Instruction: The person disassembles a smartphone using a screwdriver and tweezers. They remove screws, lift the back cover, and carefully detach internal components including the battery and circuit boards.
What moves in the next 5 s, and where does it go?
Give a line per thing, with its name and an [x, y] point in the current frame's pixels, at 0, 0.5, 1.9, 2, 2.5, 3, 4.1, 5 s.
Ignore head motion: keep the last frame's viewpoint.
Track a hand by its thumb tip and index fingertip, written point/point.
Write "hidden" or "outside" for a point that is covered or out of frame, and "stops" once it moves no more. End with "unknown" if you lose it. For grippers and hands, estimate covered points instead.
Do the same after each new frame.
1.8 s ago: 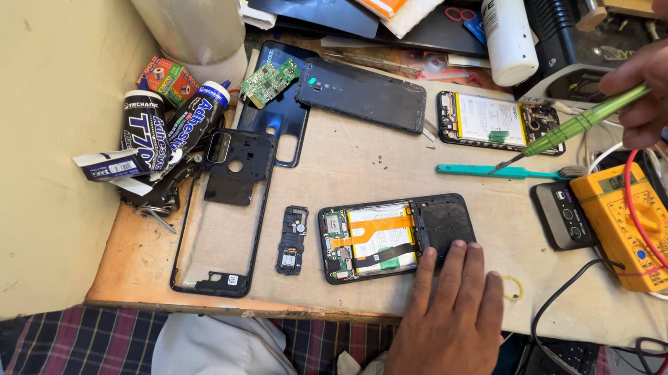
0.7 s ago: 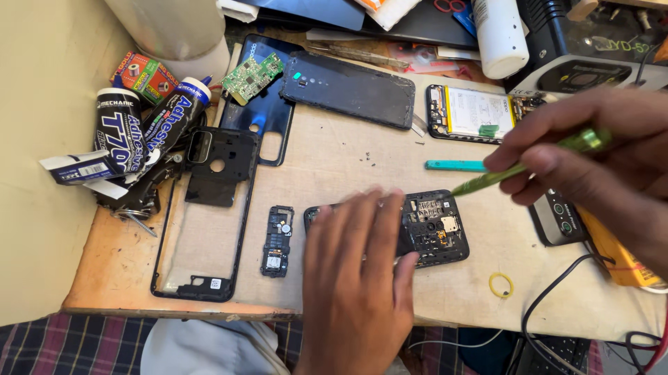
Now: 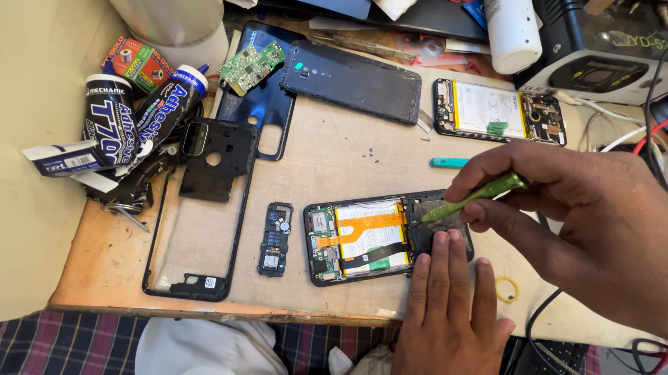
green screwdriver: [470, 200] [464, 212] [459, 214] [460, 212] [462, 207] [501, 187] [483, 239] [506, 199]
left hand: [513, 322]/[477, 261] [516, 326]/[478, 261] [519, 330]/[482, 263] [516, 328]/[480, 262] [482, 311]/[441, 247] [478, 311]/[438, 248] [407, 241]/[407, 217] [365, 160]/[364, 150]
right hand: [480, 210]/[463, 191] [442, 219]/[482, 216] [459, 212]/[463, 189] [464, 220]/[448, 192] [472, 203]/[468, 183] [509, 197]/[501, 177] [489, 257]/[495, 237] [518, 198]/[534, 170]

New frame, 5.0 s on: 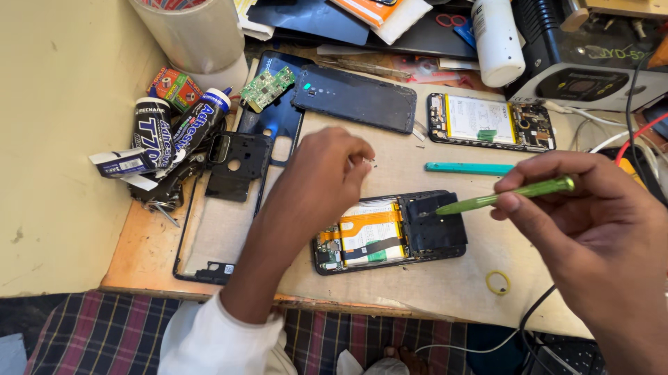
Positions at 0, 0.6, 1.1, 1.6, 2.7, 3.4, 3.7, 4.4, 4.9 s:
green screwdriver: [497, 199] [453, 184] [447, 182] [442, 177] [437, 191] [435, 182] [434, 182] [431, 182] [440, 180]
left hand: [369, 167]/[368, 159] [463, 326]/[450, 271] [463, 326]/[448, 277] [466, 324]/[450, 276] [463, 306]/[419, 235] [459, 294]/[423, 231] [458, 296]/[423, 232] [457, 293]/[422, 230] [457, 291]/[423, 228]
right hand: [507, 197]/[521, 172] [452, 185]/[457, 157] [447, 181]/[452, 155] [433, 173]/[468, 177] [433, 205]/[458, 189] [423, 191]/[452, 177] [410, 199]/[436, 175] [420, 197]/[446, 177] [427, 189]/[454, 177]

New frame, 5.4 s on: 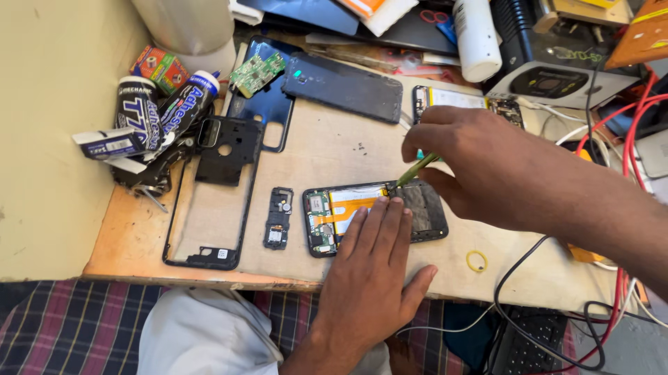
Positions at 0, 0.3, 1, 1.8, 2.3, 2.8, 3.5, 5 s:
green screwdriver: [420, 167] [447, 155] [497, 208] [482, 205] [482, 214] [456, 225] [477, 223] [480, 217]
left hand: [433, 267]/[402, 211] [434, 244]/[403, 189] [403, 215]/[397, 147] [416, 250]/[416, 221] [415, 252]/[414, 223] [417, 250]/[417, 225] stops
right hand: [419, 181]/[418, 159] [443, 157]/[442, 130] [496, 208]/[495, 205] [477, 205]/[479, 197] [465, 218]/[502, 224] [457, 221]/[500, 220] [464, 239]/[484, 218] [460, 235]/[449, 198]

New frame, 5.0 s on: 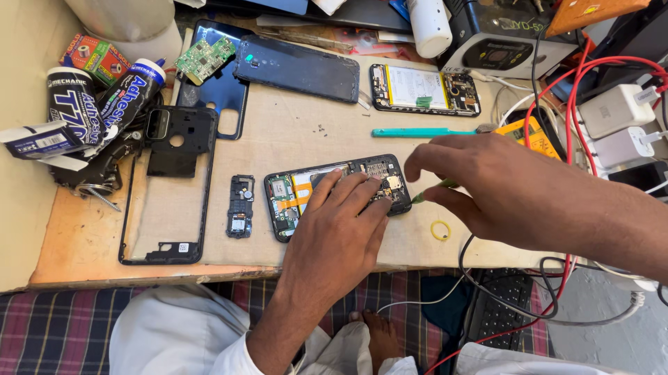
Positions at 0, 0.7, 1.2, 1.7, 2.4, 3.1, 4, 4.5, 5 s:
green screwdriver: [440, 187] [450, 187] [432, 175] [447, 180] [445, 191] [450, 196] [448, 192] [444, 197] [450, 198]
left hand: [386, 221]/[386, 202] [382, 222]/[383, 203] [382, 223]/[381, 203] [384, 225]/[382, 198] [368, 227]/[367, 167] [383, 225]/[371, 195] [380, 213]/[376, 211] [382, 234]/[352, 204] [372, 222]/[367, 202]
right hand: [423, 206]/[411, 172] [427, 208]/[422, 164] [424, 187]/[421, 159] [434, 198]/[433, 168] [442, 201]/[430, 179] [444, 201]/[432, 170] [445, 201]/[428, 176] [437, 206]/[443, 193] [445, 214]/[428, 174]

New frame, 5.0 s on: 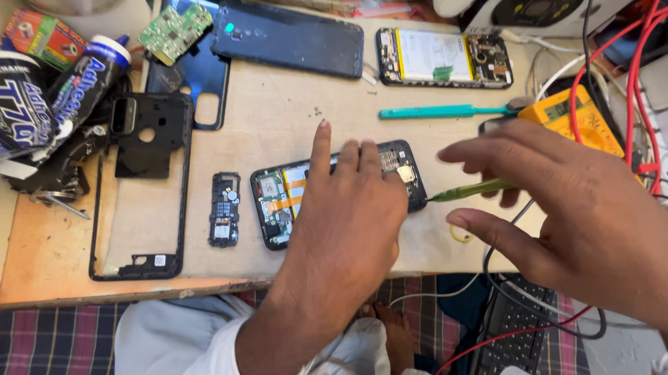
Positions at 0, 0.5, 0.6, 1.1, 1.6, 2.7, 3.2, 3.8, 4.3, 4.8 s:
green screwdriver: [475, 190] [512, 184] [518, 188] [499, 120] [433, 112] [339, 113] [387, 123] [456, 177] [459, 171] [459, 171]
left hand: [382, 215]/[377, 191] [397, 236]/[399, 211] [396, 238]/[396, 207] [396, 228]/[393, 194] [371, 236]/[329, 138] [373, 241]/[335, 156] [369, 235]/[335, 153] [240, 242]/[200, 174] [215, 244]/[187, 183] [201, 234]/[175, 190]
right hand: [469, 208]/[449, 160] [474, 197]/[476, 143] [479, 197]/[475, 159] [454, 128]/[452, 88] [438, 134]/[437, 105] [380, 148]/[418, 129] [398, 138]/[411, 119] [457, 161]/[474, 147] [564, 33]/[561, 59] [357, 5]/outside

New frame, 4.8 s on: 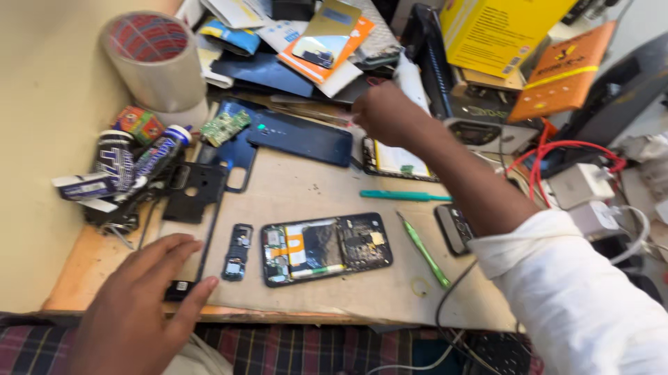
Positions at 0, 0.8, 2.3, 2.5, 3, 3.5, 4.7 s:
opened smartphone with orange flex cable: [327, 249] [327, 249] [304, 231] [303, 232] [302, 236] [303, 235] [305, 231]
white-wrapped tweezers: hidden hidden [263, 312] [279, 336] [270, 343] [275, 340] [284, 350]
left hand: [207, 283]/[194, 243] [318, 238]/[296, 187] [301, 297]/[283, 288] [316, 312]/[296, 311] [310, 316]/[293, 315] [314, 314]/[298, 317] [285, 360]/[291, 327]
right hand: [351, 123]/[350, 117] [418, 133]/[431, 140] [347, 285]/[351, 233] [366, 299]/[358, 253] [363, 303]/[357, 259] [362, 306]/[355, 258] [340, 303]/[341, 271]

